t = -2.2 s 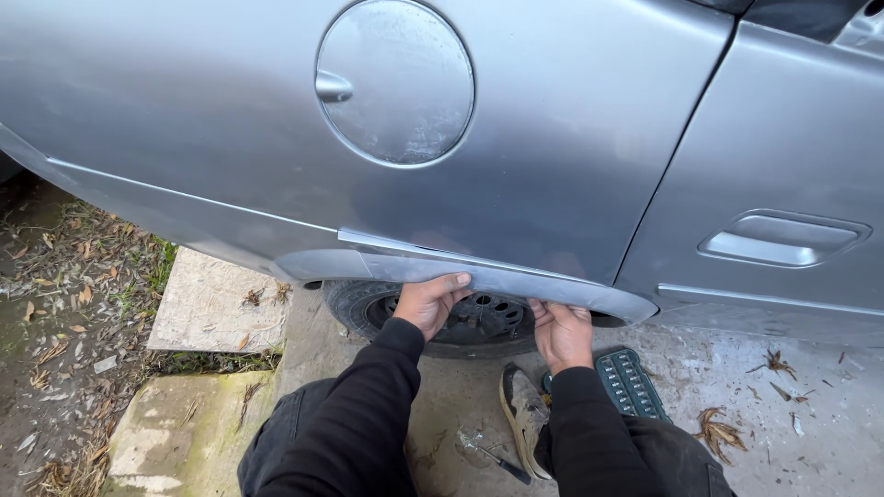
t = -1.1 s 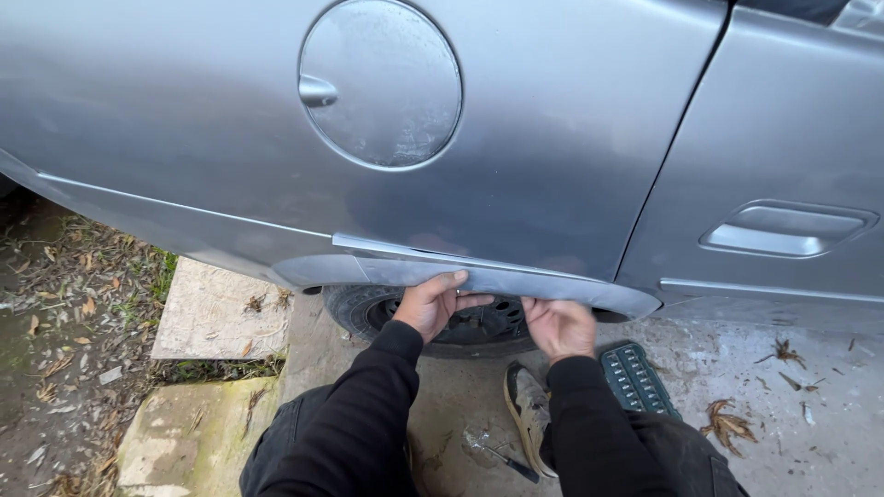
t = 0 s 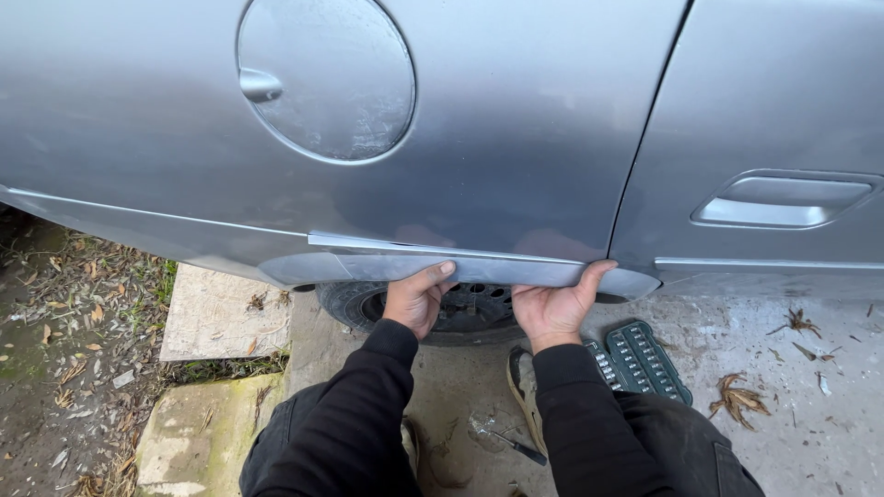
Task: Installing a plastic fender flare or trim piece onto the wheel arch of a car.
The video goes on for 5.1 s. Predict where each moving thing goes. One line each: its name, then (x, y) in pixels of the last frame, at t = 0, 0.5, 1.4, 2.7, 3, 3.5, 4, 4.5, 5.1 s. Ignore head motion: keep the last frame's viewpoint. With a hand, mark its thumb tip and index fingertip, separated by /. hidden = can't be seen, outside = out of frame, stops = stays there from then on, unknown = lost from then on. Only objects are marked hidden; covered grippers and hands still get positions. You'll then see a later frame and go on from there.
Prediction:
grey plastic fender flare: (486, 269) (481, 269) (473, 272) (475, 270) (475, 272) (462, 265) (472, 268) stops
right hand: (617, 265)/(566, 235) (612, 259)/(557, 233) (582, 280)/(528, 276) (606, 274)/(561, 267) (611, 275)/(556, 264) (593, 259)/(545, 225) (587, 273)/(538, 265) (607, 265)/(550, 224) (614, 265)/(552, 229)

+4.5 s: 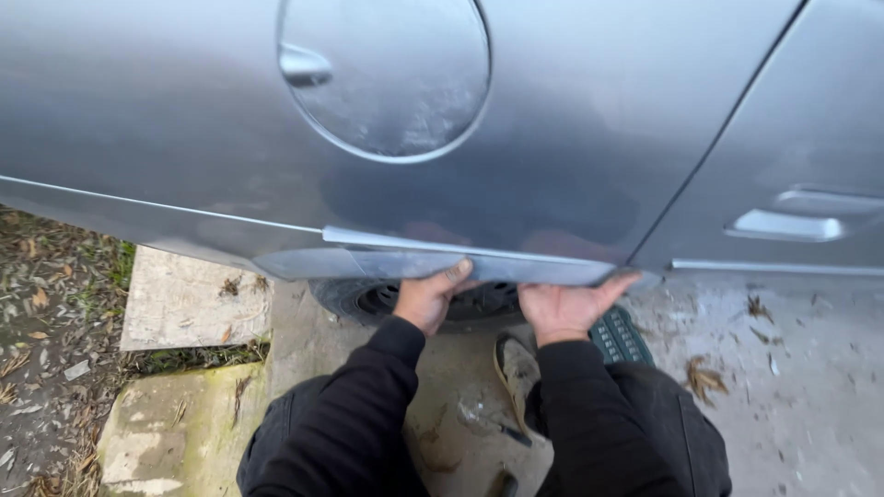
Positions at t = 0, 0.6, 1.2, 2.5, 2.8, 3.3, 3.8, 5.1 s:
right hand: (641, 279)/(579, 229) (646, 278)/(578, 234) (640, 289)/(565, 262) (608, 292)/(544, 275) (529, 296)/(513, 298) (634, 289)/(570, 242) (633, 280)/(570, 242) (641, 290)/(573, 255)

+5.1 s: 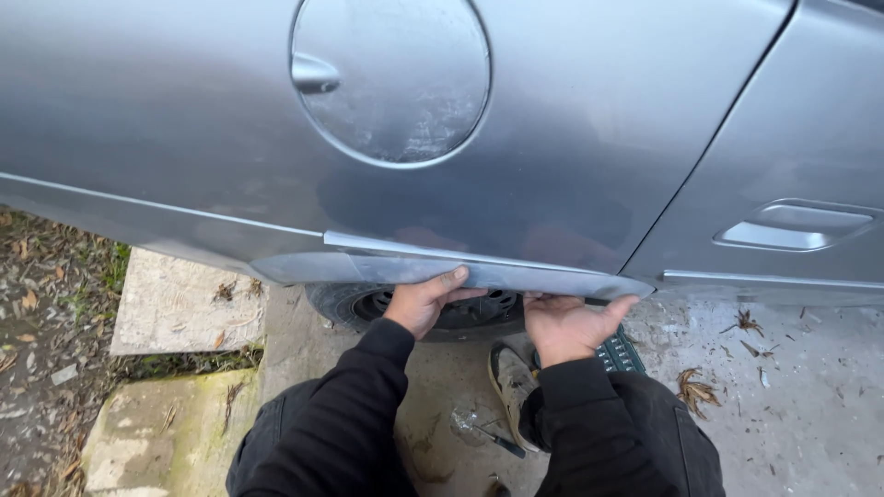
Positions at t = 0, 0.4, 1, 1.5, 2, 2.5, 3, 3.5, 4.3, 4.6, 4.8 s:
stubby screwdriver with dark green and red handle: hidden hidden hidden hidden hidden hidden hidden (492, 301) (486, 303) (501, 316) (493, 322)
left hand: (460, 267)/(463, 250) (462, 265)/(467, 252) (460, 267)/(462, 253) (461, 267)/(464, 250) (465, 267)/(464, 247) (465, 266)/(467, 250) (467, 264)/(473, 253) (461, 267)/(464, 257) (464, 296)/(469, 274) (470, 314)/(470, 281) (472, 326)/(466, 294)
right hand: (640, 302)/(573, 266) (509, 304)/(501, 301) (473, 309)/(482, 298) (527, 288)/(542, 285) (535, 289)/(550, 287) (528, 289)/(540, 280) (482, 309)/(496, 301) (488, 300)/(494, 291) (481, 316)/(487, 313) (498, 323)/(493, 324) (493, 350)/(485, 354)

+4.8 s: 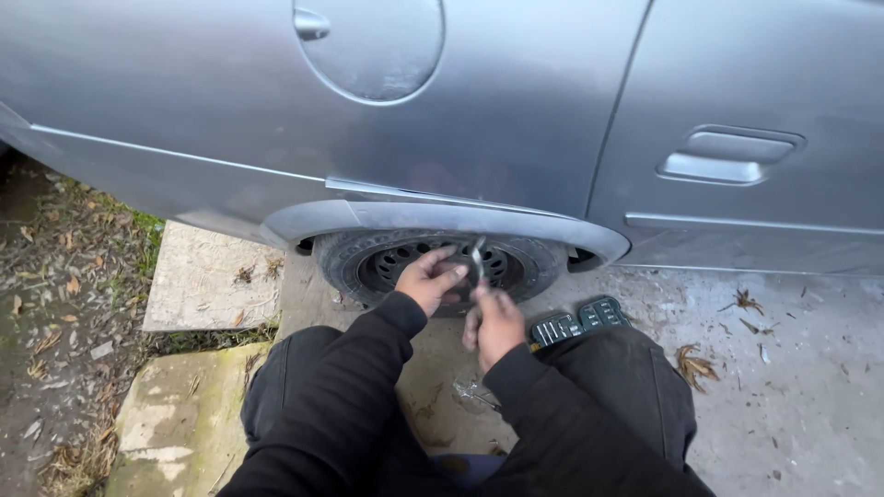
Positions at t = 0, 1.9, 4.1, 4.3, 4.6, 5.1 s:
left hand: (460, 272)/(456, 250) (408, 355)/(410, 353) unknown

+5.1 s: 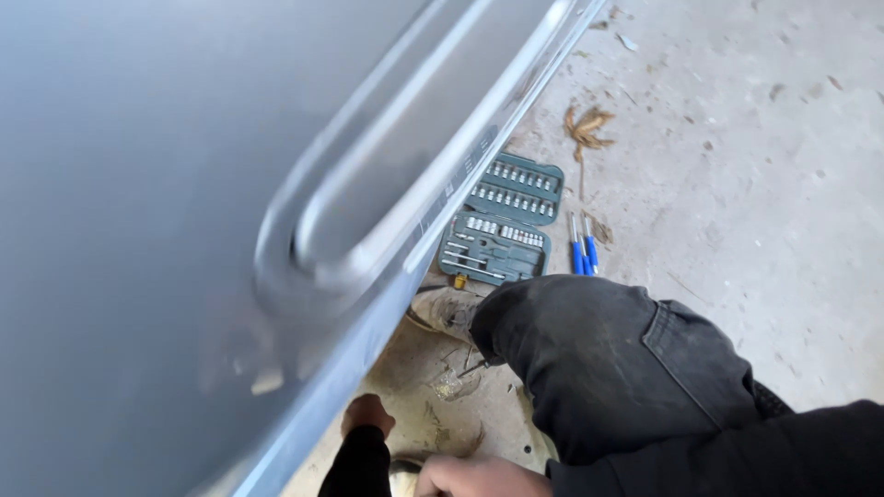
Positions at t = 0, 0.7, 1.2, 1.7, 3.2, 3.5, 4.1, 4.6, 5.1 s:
grey plastic fender flare: hidden (335, 417) (335, 417) (335, 417) (255, 400) (261, 388) (275, 380) (276, 357) (289, 333)
left hand: (384, 419)/(376, 410) (391, 479)/(393, 466) outside outside (130, 479)/(187, 439) (123, 480)/(198, 441) outside/(174, 439) outside/(189, 439) (128, 485)/(190, 449)
right hand: outside (622, 263)/(592, 265) (611, 271)/(600, 281) (575, 288)/(564, 293) (191, 448)/(164, 416) (203, 458)/(156, 436) (200, 473)/(137, 459) (182, 465)/(133, 453) (220, 434)/(161, 436)

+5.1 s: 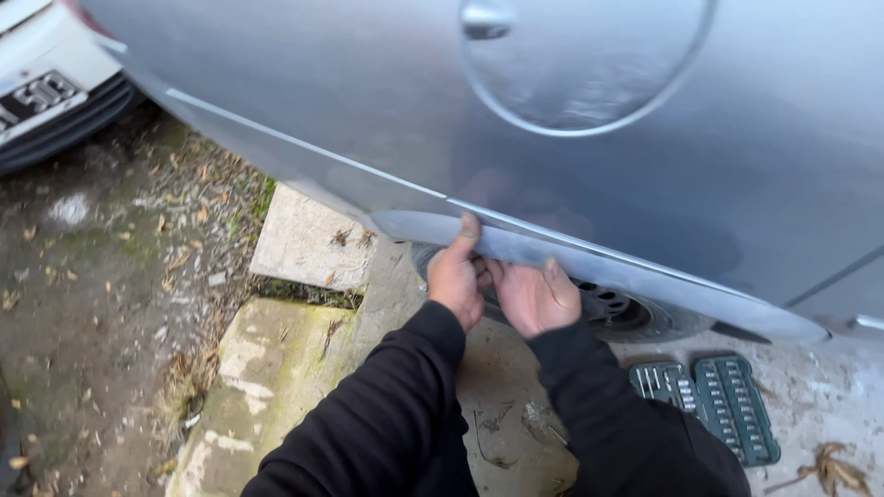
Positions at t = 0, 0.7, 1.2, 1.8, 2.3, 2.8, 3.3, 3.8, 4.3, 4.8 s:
stubby screwdriver with dark green and red handle: hidden hidden hidden outside (718, 436) (539, 292) (551, 287) (553, 297) (548, 288) (539, 285)
grey plastic fender flare: (635, 276) (601, 288) (604, 290) (604, 290) (604, 290) (638, 281) (639, 269) (631, 289) (622, 278) (636, 287)
left hand: (469, 217)/(486, 240) (393, 219)/(413, 248) (397, 207)/(423, 234) (507, 390)/(510, 409) (482, 284)/(481, 282) (450, 228)/(460, 240) (478, 225)/(473, 236) (474, 211)/(470, 236) (470, 209)/(486, 245) (488, 227)/(498, 234)
right hand: (554, 262)/(511, 222) outside outside outside (736, 457)/(723, 426) (531, 299)/(533, 281) (546, 297)/(553, 281) (547, 303)/(553, 284) (540, 289)/(548, 272) (533, 279)/(529, 275)

